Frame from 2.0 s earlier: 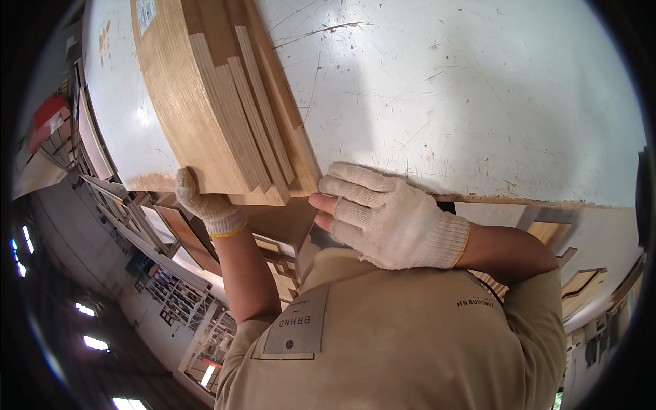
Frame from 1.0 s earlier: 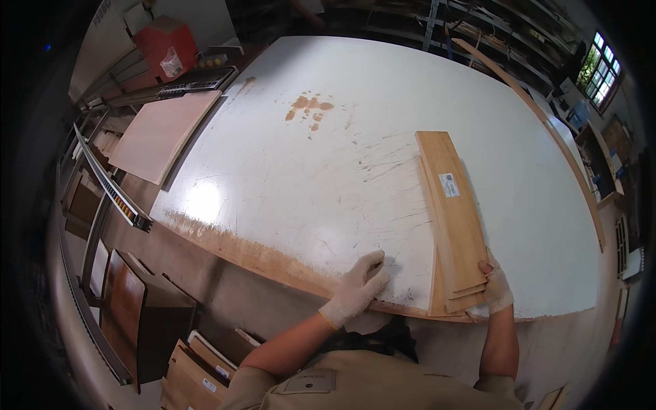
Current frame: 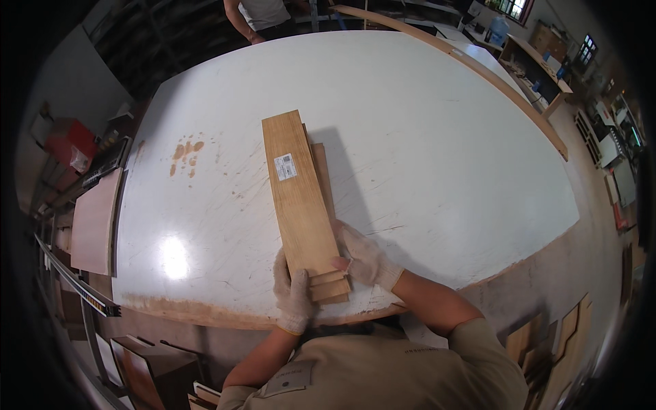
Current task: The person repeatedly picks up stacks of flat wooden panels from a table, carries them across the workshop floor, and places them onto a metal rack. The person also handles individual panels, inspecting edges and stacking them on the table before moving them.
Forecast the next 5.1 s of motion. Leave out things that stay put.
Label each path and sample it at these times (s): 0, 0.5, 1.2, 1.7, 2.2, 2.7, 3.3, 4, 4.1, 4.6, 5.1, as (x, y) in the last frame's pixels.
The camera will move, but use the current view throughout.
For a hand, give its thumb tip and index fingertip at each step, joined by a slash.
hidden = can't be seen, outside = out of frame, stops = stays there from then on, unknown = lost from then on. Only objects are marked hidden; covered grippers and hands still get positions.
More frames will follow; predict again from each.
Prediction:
stack of narrow wooden planks: (297, 198) (306, 200) (319, 149) (311, 143) stops
left hand: (305, 270)/(288, 248) (298, 261)/(286, 244) (326, 174)/(304, 174) (319, 229)/(312, 206) (293, 251)/(283, 230) (296, 253)/(283, 231) (288, 249)/(282, 230) (173, 246)/(182, 238) (164, 246)/(172, 238) (141, 233)/(149, 227) (139, 235)/(146, 227)
right hand: (328, 260)/(332, 219) (354, 225)/(348, 209) (336, 157)/(334, 151) (407, 166)/(399, 164) (414, 203)/(410, 198) (413, 203)/(409, 199) (417, 204)/(412, 198) (387, 216)/(388, 207) (355, 221)/(358, 212) (283, 222)/(283, 211) (279, 194)/(285, 182)

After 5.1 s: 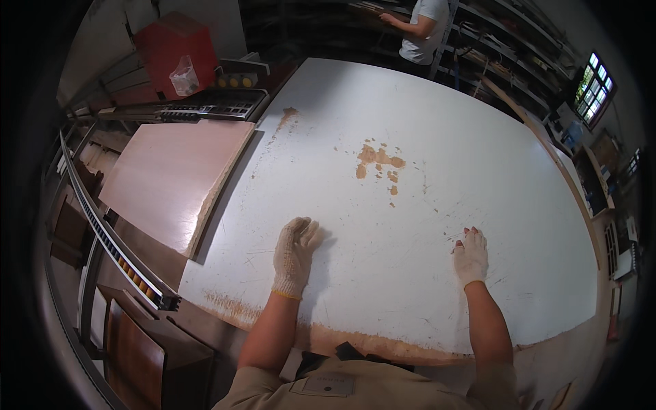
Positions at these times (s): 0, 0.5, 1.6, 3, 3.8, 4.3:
wide wooden panel with label: hidden hidden hidden (169, 118) (169, 118) (272, 105)
left hand: (288, 227)/(302, 221) (290, 227)/(303, 222) (298, 224)/(310, 218) (287, 215)/(306, 217) (257, 136)/(273, 140) (289, 115)/(287, 119)

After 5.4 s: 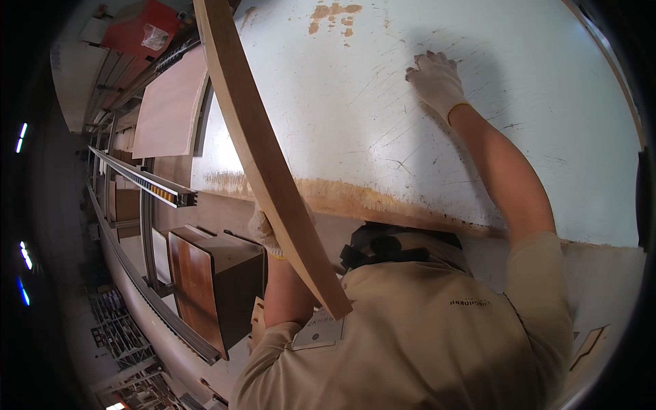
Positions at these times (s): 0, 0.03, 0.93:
wide wooden panel with label: (256, 143) (259, 157) (220, 338)
left hand: (256, 205)/(279, 166) (257, 206)/(281, 167) (305, 346)/(259, 357)
right hand: (410, 71)/(420, 62) (390, 69)/(395, 60) (258, 311)/(258, 294)

